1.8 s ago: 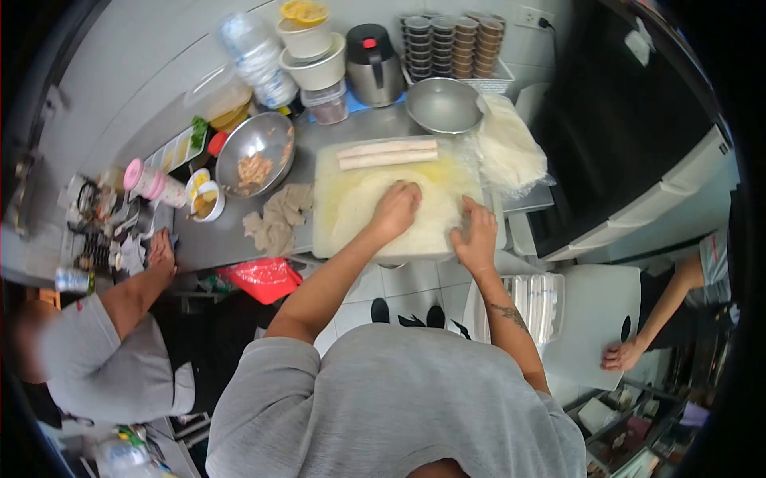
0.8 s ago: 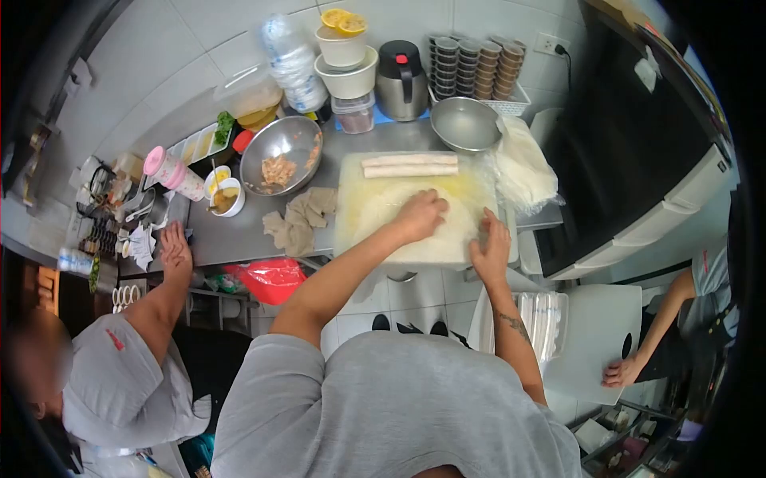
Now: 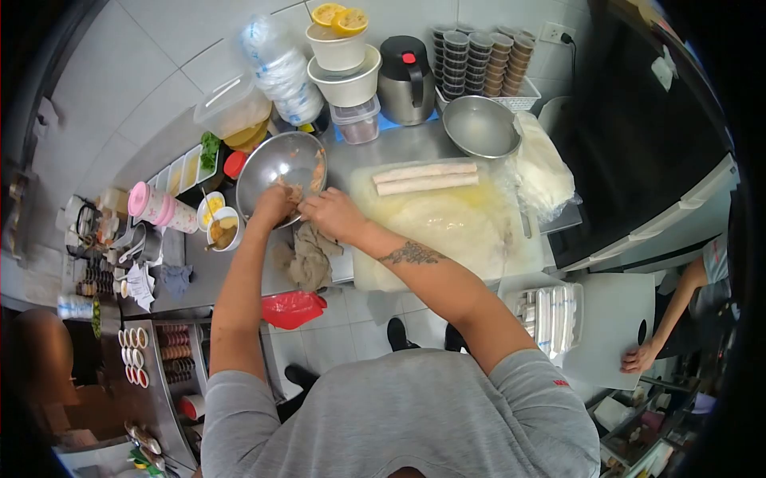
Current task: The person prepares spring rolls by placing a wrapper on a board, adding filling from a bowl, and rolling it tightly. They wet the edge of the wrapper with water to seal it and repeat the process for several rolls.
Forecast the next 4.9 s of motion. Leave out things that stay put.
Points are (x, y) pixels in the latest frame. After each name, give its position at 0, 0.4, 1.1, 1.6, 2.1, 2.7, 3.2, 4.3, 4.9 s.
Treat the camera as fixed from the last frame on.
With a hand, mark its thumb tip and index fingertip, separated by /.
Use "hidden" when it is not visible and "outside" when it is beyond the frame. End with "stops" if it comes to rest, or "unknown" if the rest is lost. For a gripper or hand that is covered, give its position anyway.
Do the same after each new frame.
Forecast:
portion of pink minced filling: (292, 195) (283, 203) (458, 258) (453, 260) (440, 262) (447, 263) (439, 264) (432, 264) (444, 263)
left hand: (295, 204)/(290, 198) (287, 203)/(293, 201) (442, 269)/(452, 257) (443, 264)/(448, 248) (428, 273)/(435, 255) (435, 267)/(435, 254) (419, 270)/(424, 253) (421, 269)/(421, 257) (419, 274)/(419, 262)
right hand: (306, 218)/(305, 211) (316, 206)/(305, 184) (477, 270)/(475, 256) (460, 270)/(461, 249) (455, 271)/(453, 260) (464, 269)/(463, 258) (456, 273)/(452, 255) (445, 269)/(443, 252) (475, 275)/(468, 254)

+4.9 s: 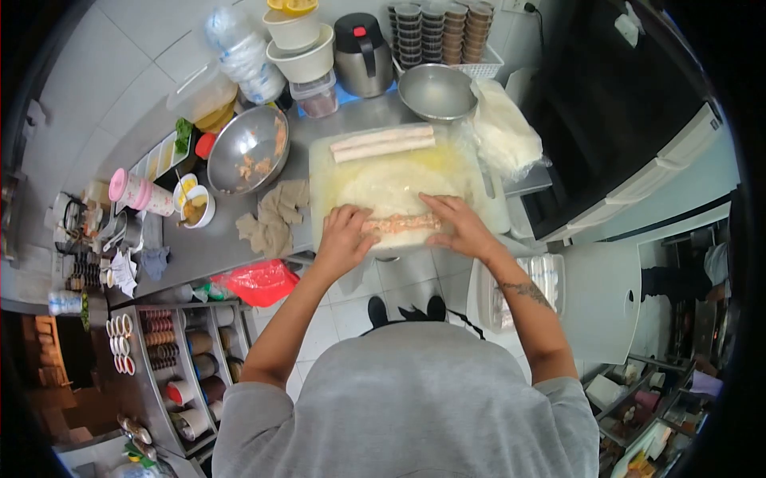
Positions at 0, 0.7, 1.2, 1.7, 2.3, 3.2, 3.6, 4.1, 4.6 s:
portion of pink minced filling: (401, 223) (396, 226) (386, 228) (393, 225) (396, 225) stops
left hand: (374, 234)/(373, 221) (387, 230)/(387, 215) (365, 236)/(366, 218) (313, 181)/(303, 168) (296, 132)/(285, 128) (393, 187)/(401, 181) (421, 223)/(426, 220) (424, 232)/(428, 211) (424, 234)/(423, 213)
right hand: (433, 234)/(424, 212) (408, 222)/(407, 216) (403, 232)/(398, 210) (436, 229)/(436, 187) (450, 230)/(445, 209) (469, 222)/(466, 202) (446, 231)/(445, 217) (438, 229)/(433, 214) (445, 230)/(438, 210)

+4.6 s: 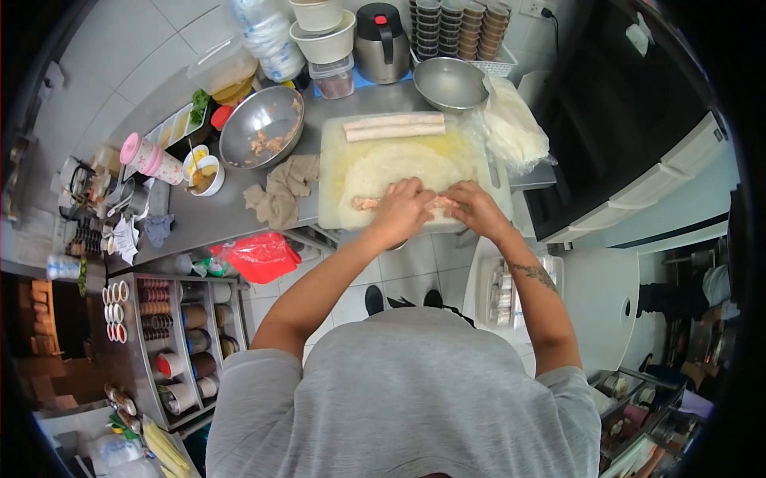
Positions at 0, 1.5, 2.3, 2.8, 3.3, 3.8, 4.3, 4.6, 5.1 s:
left hand: (428, 215)/(428, 194) (338, 195)/(338, 179) (313, 105)/(298, 108) (312, 103)/(300, 110) (306, 105)/(297, 106) (388, 200)/(392, 194) (373, 207)/(373, 191) (380, 214)/(382, 200) (365, 214)/(368, 197)
right hand: (448, 212)/(443, 192) (380, 222)/(378, 183) (485, 222)/(487, 204) (440, 206)/(440, 189) (441, 210)/(436, 193) (429, 208)/(426, 190) (399, 211)/(396, 196) (408, 212)/(405, 192) (440, 212)/(437, 194)

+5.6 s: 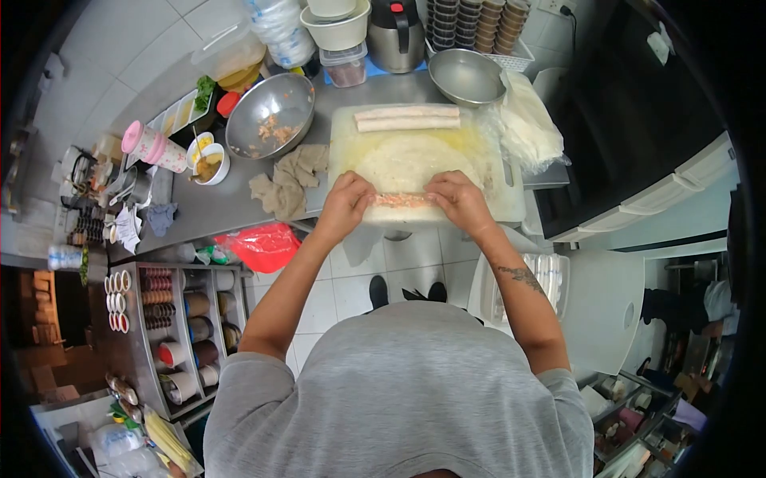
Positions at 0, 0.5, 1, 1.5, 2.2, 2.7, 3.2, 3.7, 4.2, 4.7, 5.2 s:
left hand: (373, 199)/(372, 195) (381, 208)/(383, 193) (356, 225)/(361, 204) (396, 260)/(408, 234) (400, 203)/(402, 187) (399, 165)/(400, 158) (391, 202)/(395, 183) (373, 193)/(377, 178) (387, 191)/(389, 175) (400, 178)/(402, 167) (379, 187)/(377, 178)
right hand: (434, 198)/(430, 188) (416, 210)/(413, 189) (458, 213)/(460, 175) (448, 216)/(444, 184) (441, 207)/(436, 192) (411, 226)/(407, 193) (409, 209)/(410, 183) (452, 196)/(457, 173) (435, 195)/(438, 173) (444, 182)/(444, 176) (450, 233)/(446, 227)

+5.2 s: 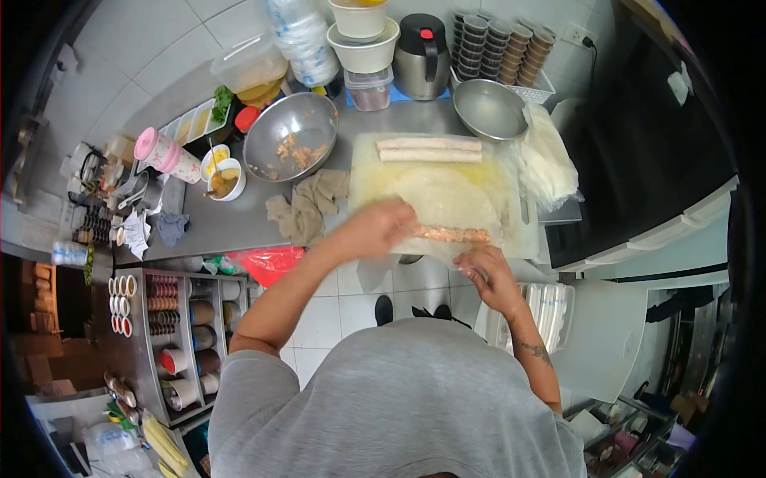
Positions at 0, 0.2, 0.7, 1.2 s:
left hand: (402, 223)/(400, 214) (340, 153)/(325, 149) (332, 153)/(324, 149) (329, 155)/(321, 149)
right hand: (467, 271)/(464, 266) (463, 276)/(459, 268) (462, 285)/(457, 272) (482, 264)/(479, 252)

